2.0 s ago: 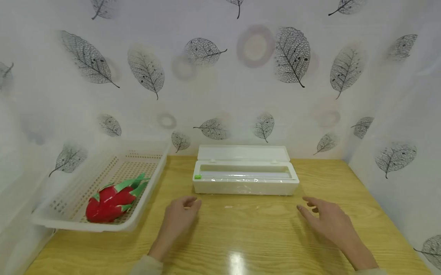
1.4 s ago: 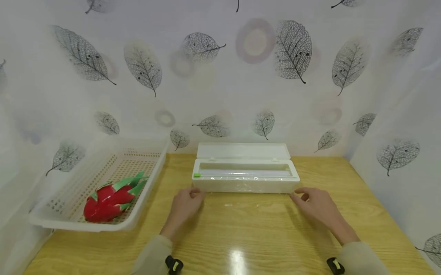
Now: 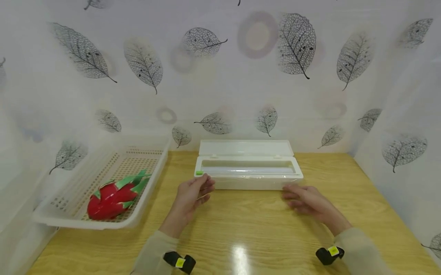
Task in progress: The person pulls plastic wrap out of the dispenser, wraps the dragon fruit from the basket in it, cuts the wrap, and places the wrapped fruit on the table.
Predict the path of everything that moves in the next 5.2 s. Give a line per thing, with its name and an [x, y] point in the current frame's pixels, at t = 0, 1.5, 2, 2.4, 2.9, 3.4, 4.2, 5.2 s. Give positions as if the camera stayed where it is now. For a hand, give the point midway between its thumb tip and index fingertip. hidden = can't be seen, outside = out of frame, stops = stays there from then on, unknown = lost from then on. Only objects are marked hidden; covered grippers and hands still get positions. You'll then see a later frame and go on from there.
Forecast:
clear plastic wrap sheet: [248, 179] [250, 180] [251, 180] [249, 178] [248, 175] [248, 173] [249, 170] [250, 167]
left hand: [209, 177] [206, 181] [207, 182] [206, 181] [207, 178] [206, 179] [205, 169] [206, 163]
right hand: [284, 188] [298, 188] [296, 185] [294, 186] [289, 182] [291, 180] [297, 173] [298, 166]

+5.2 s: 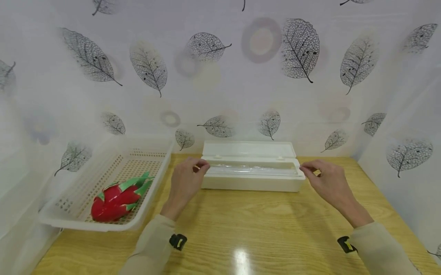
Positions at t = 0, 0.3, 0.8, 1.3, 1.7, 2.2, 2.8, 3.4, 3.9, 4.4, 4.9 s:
clear plastic wrap sheet: [254, 170] [254, 169] [254, 167] [254, 166] [255, 164] [255, 162] [255, 160] [256, 159] [256, 159] [256, 158] [257, 155]
left hand: [209, 166] [209, 165] [208, 162] [208, 159] [208, 156] [207, 152] [207, 150] [208, 149] [205, 149] [205, 144] [204, 139]
right hand: [302, 169] [303, 168] [304, 166] [305, 163] [306, 160] [306, 155] [308, 153] [310, 152] [313, 148] [316, 145] [318, 139]

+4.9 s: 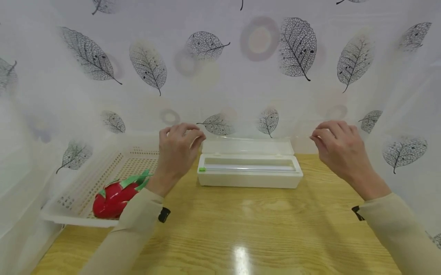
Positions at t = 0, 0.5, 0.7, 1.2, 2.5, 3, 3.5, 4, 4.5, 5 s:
clear plastic wrap sheet: [255, 152] [255, 149] [255, 148] [255, 146] [256, 145] [256, 146] [256, 149] [256, 149] [257, 146] [256, 143]
left hand: [203, 137] [203, 131] [203, 129] [203, 126] [199, 126] [198, 128] [198, 131] [196, 134] [198, 128] [197, 122]
right hand: [315, 137] [317, 131] [317, 129] [318, 126] [321, 123] [322, 124] [324, 132] [324, 133] [326, 128] [326, 122]

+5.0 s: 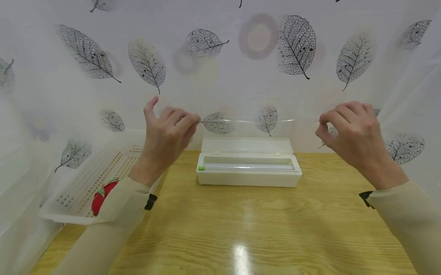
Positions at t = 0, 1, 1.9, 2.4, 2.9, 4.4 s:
clear plastic wrap sheet: [255, 141] [252, 135] [252, 127] [252, 124] [250, 120] [251, 113]
left hand: [196, 121] [196, 103] [200, 90] [197, 85] [196, 79] [193, 66]
right hand: [325, 120] [318, 104] [314, 90] [317, 84] [313, 78] [321, 65]

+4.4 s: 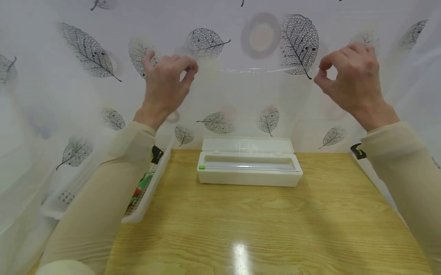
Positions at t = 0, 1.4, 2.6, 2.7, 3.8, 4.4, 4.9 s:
clear plastic wrap sheet: [254, 115] [256, 130] [251, 213] [252, 215] [253, 220] [249, 215] [249, 215]
left hand: [194, 67] [196, 104] [203, 261] [203, 265] [202, 259] [201, 163] [201, 161]
right hand: [325, 65] [328, 99] [309, 263] [313, 269] [318, 261] [299, 165] [296, 165]

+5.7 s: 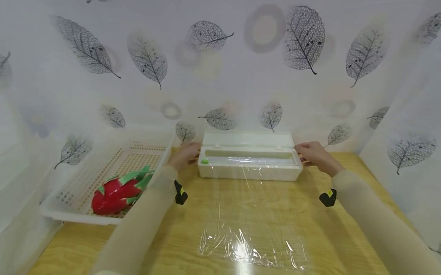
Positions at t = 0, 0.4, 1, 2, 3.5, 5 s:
clear plastic wrap sheet: [252, 215] [252, 215] [252, 215] [252, 215] [253, 209] [262, 193]
left hand: [203, 147] [204, 146] [206, 143] [201, 137] [206, 254] [234, 234]
right hand: [296, 147] [293, 147] [292, 143] [293, 142] [306, 259] [319, 215]

